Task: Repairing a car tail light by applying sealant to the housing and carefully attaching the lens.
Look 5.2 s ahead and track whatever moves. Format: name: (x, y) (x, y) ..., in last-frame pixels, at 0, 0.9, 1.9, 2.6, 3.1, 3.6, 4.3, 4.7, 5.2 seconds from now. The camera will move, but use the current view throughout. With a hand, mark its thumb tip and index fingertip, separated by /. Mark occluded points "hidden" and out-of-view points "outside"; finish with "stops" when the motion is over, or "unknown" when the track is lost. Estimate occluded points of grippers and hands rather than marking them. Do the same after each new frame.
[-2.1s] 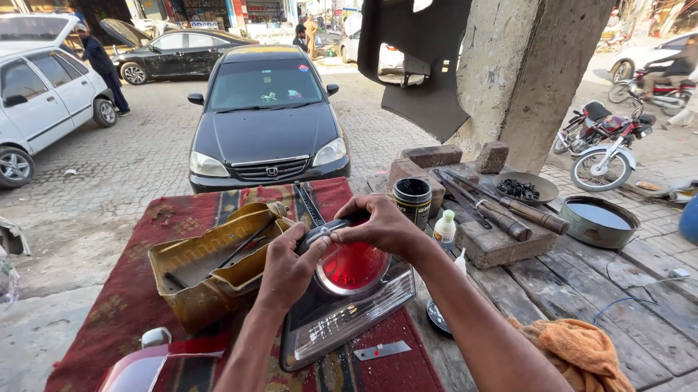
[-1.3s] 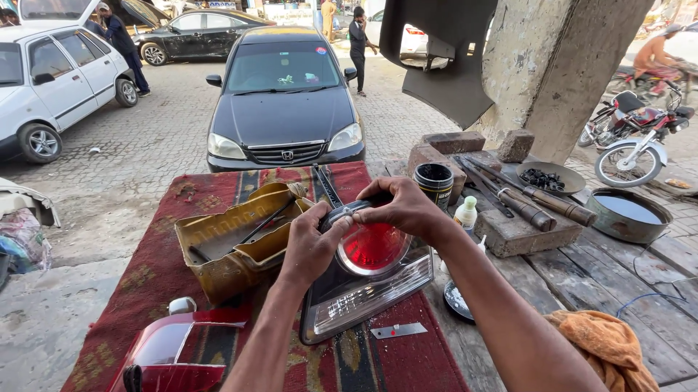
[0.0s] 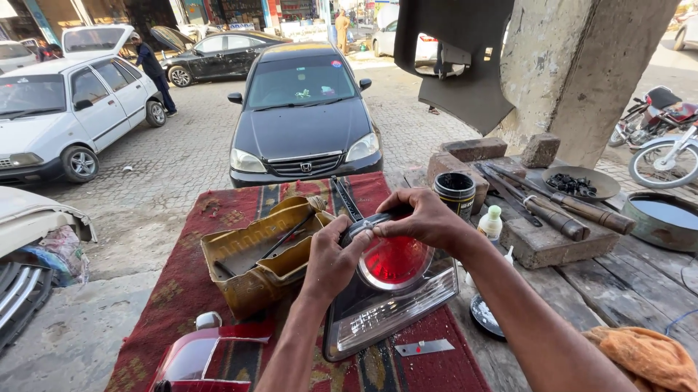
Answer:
right hand: (375, 237)/(374, 215) (375, 237)/(374, 215) (370, 254)/(369, 219) (367, 254)/(373, 218) (370, 254)/(376, 218) (368, 253)/(375, 216) (366, 253)/(373, 216) (380, 264)/(377, 218) (372, 256)/(377, 219)

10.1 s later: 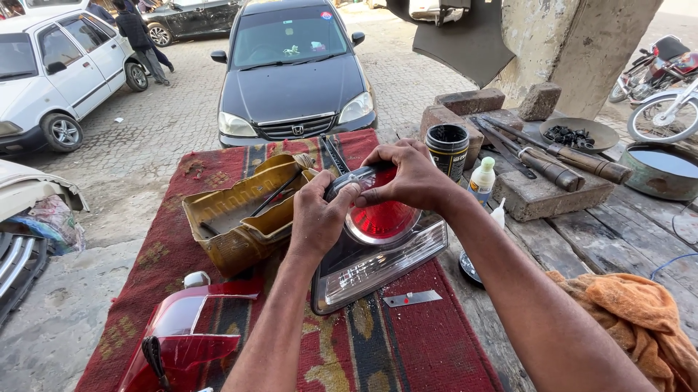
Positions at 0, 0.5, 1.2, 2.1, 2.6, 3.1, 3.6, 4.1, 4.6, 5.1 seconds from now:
right hand: (357, 207)/(363, 169) (357, 206)/(363, 168) (355, 207)/(363, 168) (369, 195)/(362, 169) stops

